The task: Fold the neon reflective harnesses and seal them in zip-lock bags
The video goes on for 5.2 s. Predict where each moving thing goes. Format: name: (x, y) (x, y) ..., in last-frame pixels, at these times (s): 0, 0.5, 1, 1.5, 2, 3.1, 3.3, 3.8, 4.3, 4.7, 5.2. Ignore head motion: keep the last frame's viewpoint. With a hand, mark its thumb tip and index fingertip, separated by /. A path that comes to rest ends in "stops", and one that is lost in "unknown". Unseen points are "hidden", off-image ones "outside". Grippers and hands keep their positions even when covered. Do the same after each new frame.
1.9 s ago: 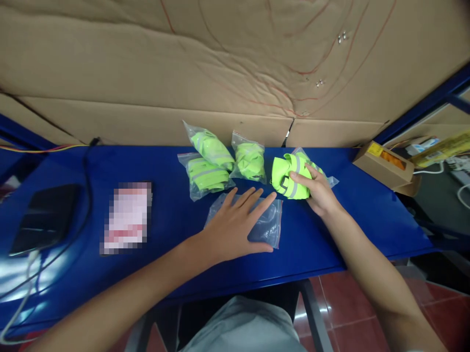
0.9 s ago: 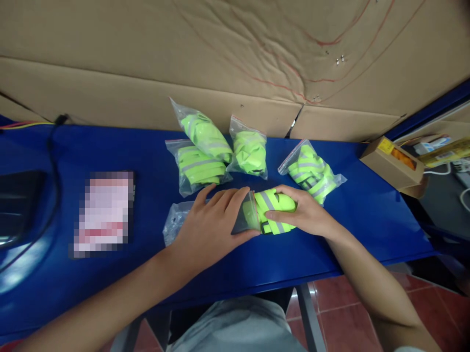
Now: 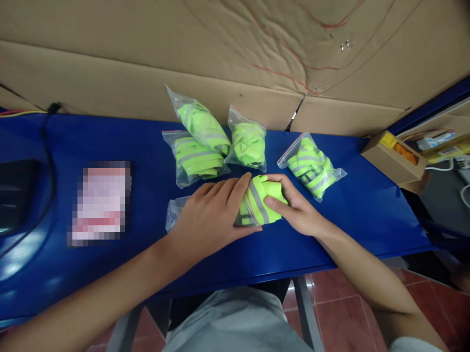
neon reflective harness: (261, 200) (254, 199) (231, 224) (211, 233) (196, 265) (218, 230) (216, 229) (212, 231) (214, 232) (215, 234) (219, 242)
clear zip-lock bag: (209, 210) (207, 209) (230, 218) (211, 229) (203, 257) (220, 223) (219, 222) (215, 225) (216, 226) (217, 228) (222, 235)
left hand: (259, 225)/(251, 178) (252, 216)/(250, 176) (257, 231)/(252, 168) (233, 211)/(232, 192) (241, 239)/(251, 200) (218, 185)/(228, 193) (214, 180)/(225, 186) (207, 178)/(218, 185) (205, 179)/(216, 188) (204, 180)/(217, 193) (212, 188)/(225, 198)
right hand: (262, 203)/(261, 182) (247, 200)/(250, 191) (243, 225)/(218, 218) (249, 224)/(260, 218) (235, 263)/(239, 260) (258, 204)/(260, 190) (257, 205)/(261, 204) (253, 202)/(261, 210) (251, 201)/(261, 204) (248, 204)/(257, 207) (247, 212)/(255, 212)

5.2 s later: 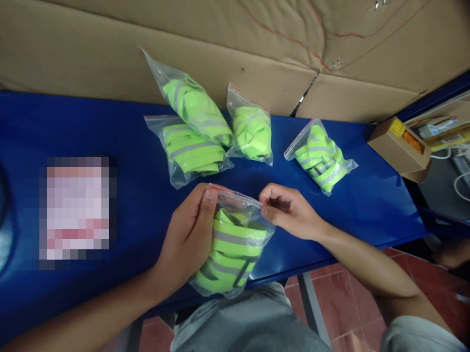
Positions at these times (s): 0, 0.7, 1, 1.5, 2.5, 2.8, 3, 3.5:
neon reflective harness: (231, 252) (240, 265) (242, 271) (241, 276) (186, 185) (182, 187) stops
clear zip-lock bag: (232, 242) (240, 257) (242, 263) (243, 268) (182, 173) (177, 179) stops
neon reflective harness: (322, 157) (322, 157) (322, 157) (322, 157) (318, 149) (295, 164) (268, 200) (258, 187)
clear zip-lock bag: (319, 155) (319, 155) (319, 155) (319, 155) (313, 146) (289, 162) (262, 202) (254, 192)
left hand: (217, 190)/(230, 199) (237, 204)/(248, 213) (242, 209)/(253, 202) (249, 215)/(253, 211) (131, 137)/(87, 117) (233, 218)/(226, 200) (239, 211)/(234, 198) (245, 211)/(245, 213)
right hand: (257, 215)/(265, 214) (255, 224)/(259, 223) (251, 223)/(257, 224) (246, 224)/(250, 223) (297, 162)/(321, 129) (280, 189)/(295, 143) (264, 221)/(269, 184) (263, 224)/(255, 214)

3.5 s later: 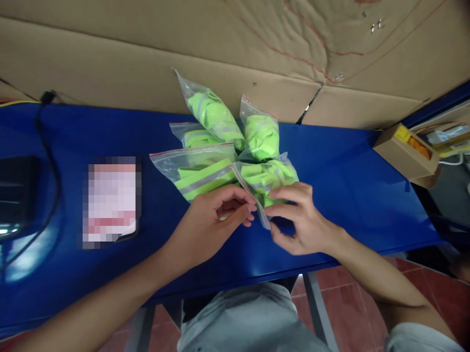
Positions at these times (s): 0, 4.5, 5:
neon reflective harness: (269, 182) (319, 122) (316, 135)
clear zip-lock bag: (266, 186) hidden (305, 211)
right hand: (272, 219)/(266, 207) (342, 135)/(325, 139) (305, 225)/(283, 200)

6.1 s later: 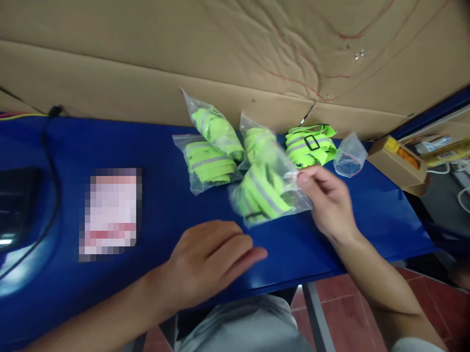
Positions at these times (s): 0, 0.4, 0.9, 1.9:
neon reflective harness: (263, 193) (253, 199) (256, 197) (259, 202)
clear zip-lock bag: (270, 190) (254, 205) (257, 206) (270, 205)
left hand: (259, 249)/(249, 252) (259, 235)/(248, 249) (257, 235)/(255, 241) unknown
right hand: (293, 181)/(290, 186) (255, 243)/(259, 246) (261, 238)/(260, 238) (299, 184)/(297, 190)

